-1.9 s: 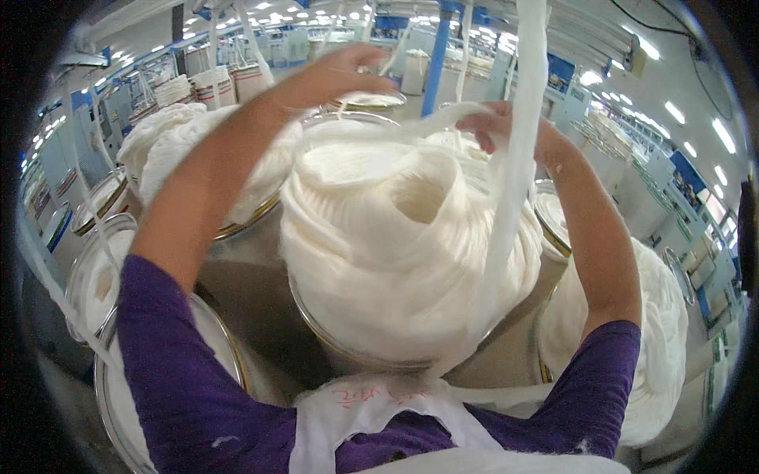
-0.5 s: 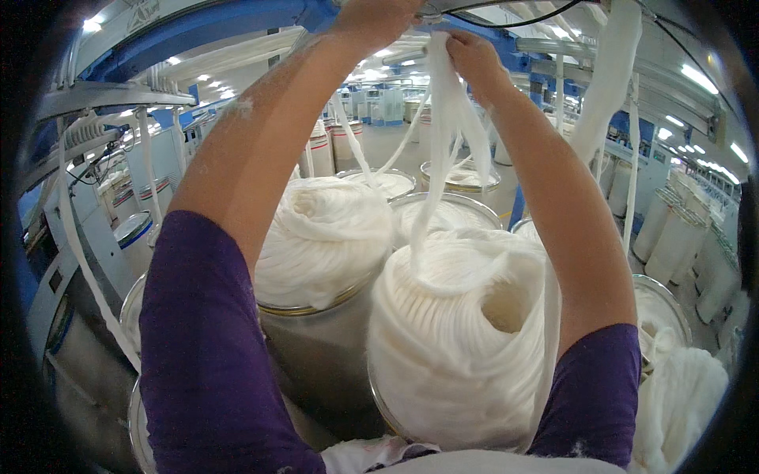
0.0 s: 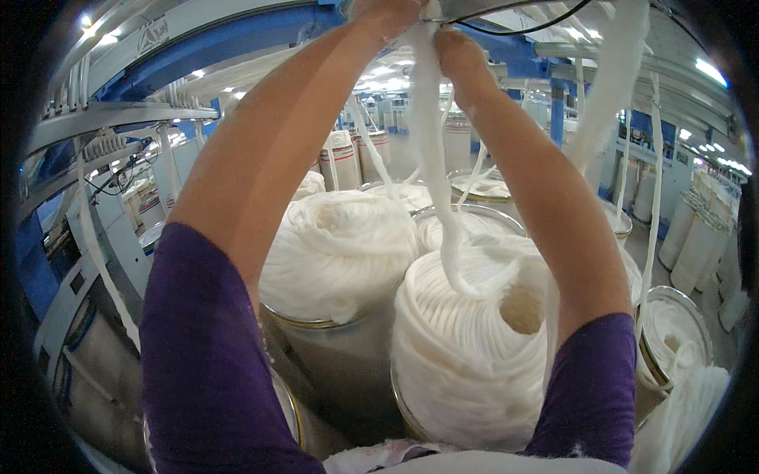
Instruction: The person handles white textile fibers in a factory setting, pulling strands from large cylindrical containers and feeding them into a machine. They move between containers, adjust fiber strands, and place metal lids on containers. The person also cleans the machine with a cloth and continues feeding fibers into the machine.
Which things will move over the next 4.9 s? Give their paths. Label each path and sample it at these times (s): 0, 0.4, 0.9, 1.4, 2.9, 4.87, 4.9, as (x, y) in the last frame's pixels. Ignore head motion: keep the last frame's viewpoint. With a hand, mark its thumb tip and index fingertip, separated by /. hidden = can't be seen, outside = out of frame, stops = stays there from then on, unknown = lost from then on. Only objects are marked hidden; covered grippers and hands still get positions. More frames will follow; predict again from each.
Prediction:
long white fiber strand: (427, 118) (457, 90) (479, 37) (167, 155) hidden (482, 216) (473, 208)
left hand: (407, 21)/(407, 16) outside outside (173, 190)/(167, 184) unknown
right hand: (426, 46)/(439, 37) outside outside (212, 163)/(191, 131) unknown

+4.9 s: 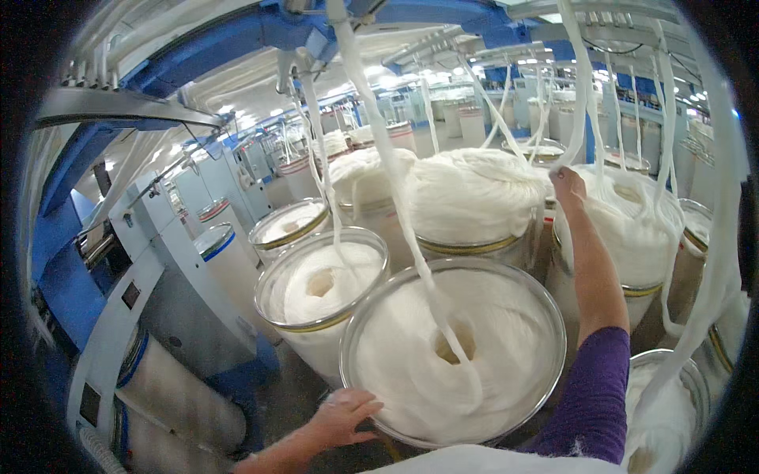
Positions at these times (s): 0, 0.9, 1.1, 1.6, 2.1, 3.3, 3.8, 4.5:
long white fiber strand: (572, 148) (437, 70) (433, 58) (423, 54) (191, 28) (80, 92) (50, 125) (38, 283)
left hand: (375, 430)/(378, 409) outside outside outside (163, 57)/(156, 66) unknown
right hand: (551, 170)/(556, 173) outside outside outside (336, 23)/(320, 22) outside (167, 43)/(165, 36) (98, 225)/(91, 210)

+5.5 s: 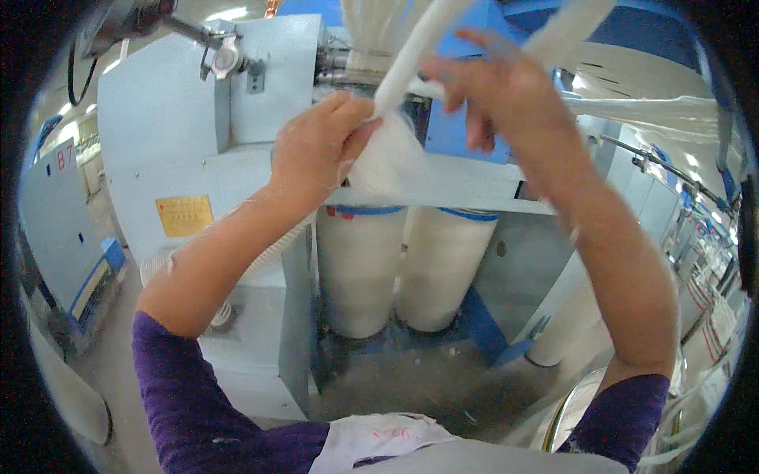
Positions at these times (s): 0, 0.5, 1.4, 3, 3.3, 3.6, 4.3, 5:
long white fiber strand: (415, 53) (422, 86) (442, 96) hidden (465, 89) (465, 89) hidden hidden
small white fiber tuft: (385, 160) (184, 340) stops
left hand: (373, 124)/(368, 112) (314, 158)/(308, 119) (410, 2)/(403, 1) (399, 261)/(427, 234) (419, 381)/(442, 375) outside (365, 447)/(370, 455) (372, 400)/(377, 408)
right hand: (431, 59)/(444, 51) (423, 28)/(417, 43) (422, 13)/(412, 12) (598, 381)/(653, 345) unknown

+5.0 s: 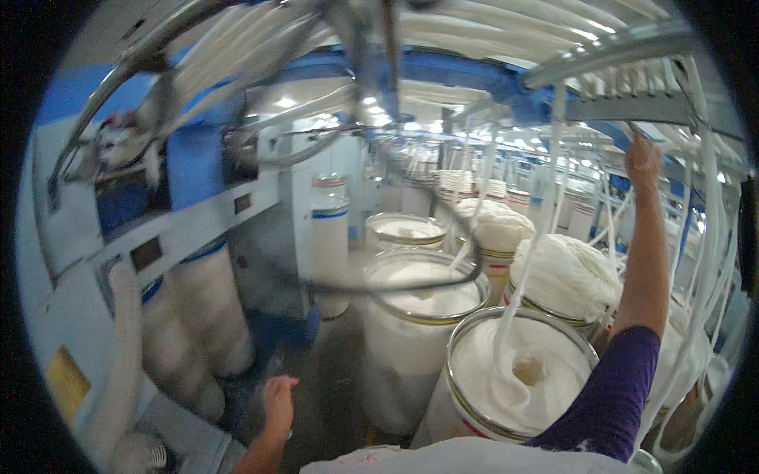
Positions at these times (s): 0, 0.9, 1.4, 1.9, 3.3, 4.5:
left hand: (285, 381)/(293, 388) outside outside outside unknown

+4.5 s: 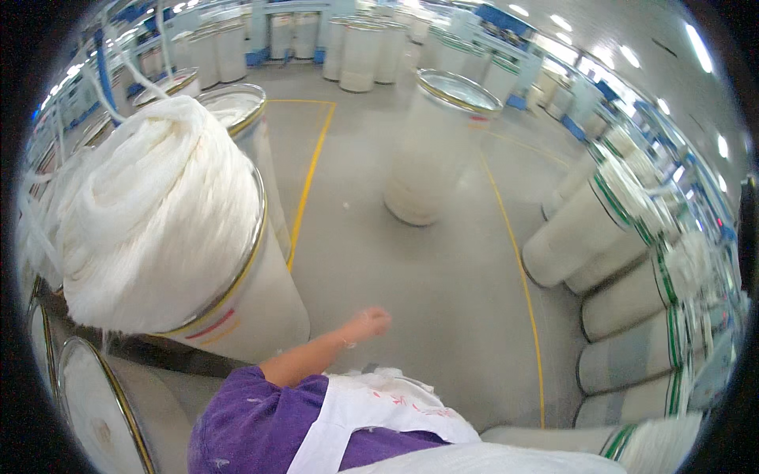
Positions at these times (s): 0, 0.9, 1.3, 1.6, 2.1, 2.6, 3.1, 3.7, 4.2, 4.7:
empty white can with yellow rim band and metal top: (436, 148) (425, 145) (419, 133) (411, 129) (416, 116) (397, 105) (368, 88) (315, 80) (286, 72) (263, 63)
left hand: (388, 319)/(388, 318) (305, 274)/(303, 277) (304, 177)/(303, 182) (304, 171)/(300, 173) (308, 159)/(304, 165) (300, 136)/(298, 140) (284, 137)/(280, 140) (247, 126)/(246, 129) (229, 112)/(228, 116) (213, 102)/(211, 106)
right hand: (453, 410)/(453, 411) (447, 107)/(452, 95) (416, 96)/(420, 92) (406, 88)/(408, 86) (387, 73)/(390, 71) (366, 65)/(369, 64) (339, 57)/(341, 55) (306, 52)/(304, 51) (270, 44)/(268, 44) (239, 41)/(241, 41)

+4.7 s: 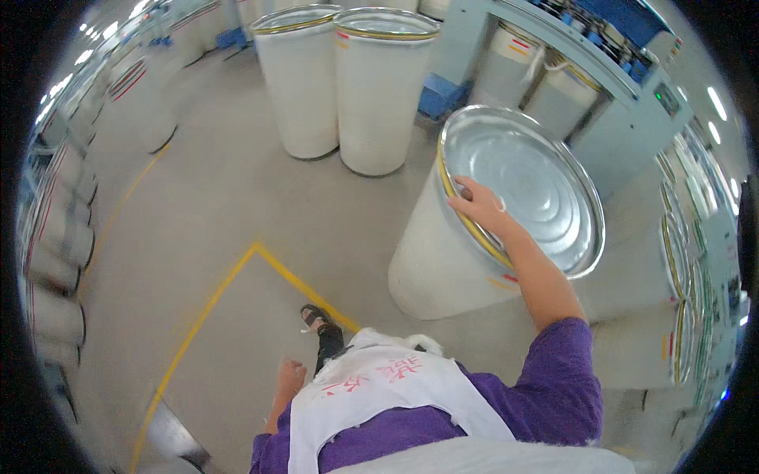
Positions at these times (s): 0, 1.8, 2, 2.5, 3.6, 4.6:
empty white can with yellow rim band and metal top: (489, 219) (338, 75) (356, 66) (379, 43) stops
white strip of waste fiber: hidden hidden hidden hidden (206, 35) outside
left hand: (304, 369)/(300, 365) (270, 45)/(276, 55) (274, 49)/(277, 54) (216, 115)/(214, 117) (195, 90)/(197, 94) (164, 113)/(164, 117)
right hand: (457, 204)/(462, 184) (292, 40)/(298, 34) (303, 29)/(310, 23) (260, 74)/(258, 77) (216, 35)/(215, 36) (160, 67)/(158, 68)

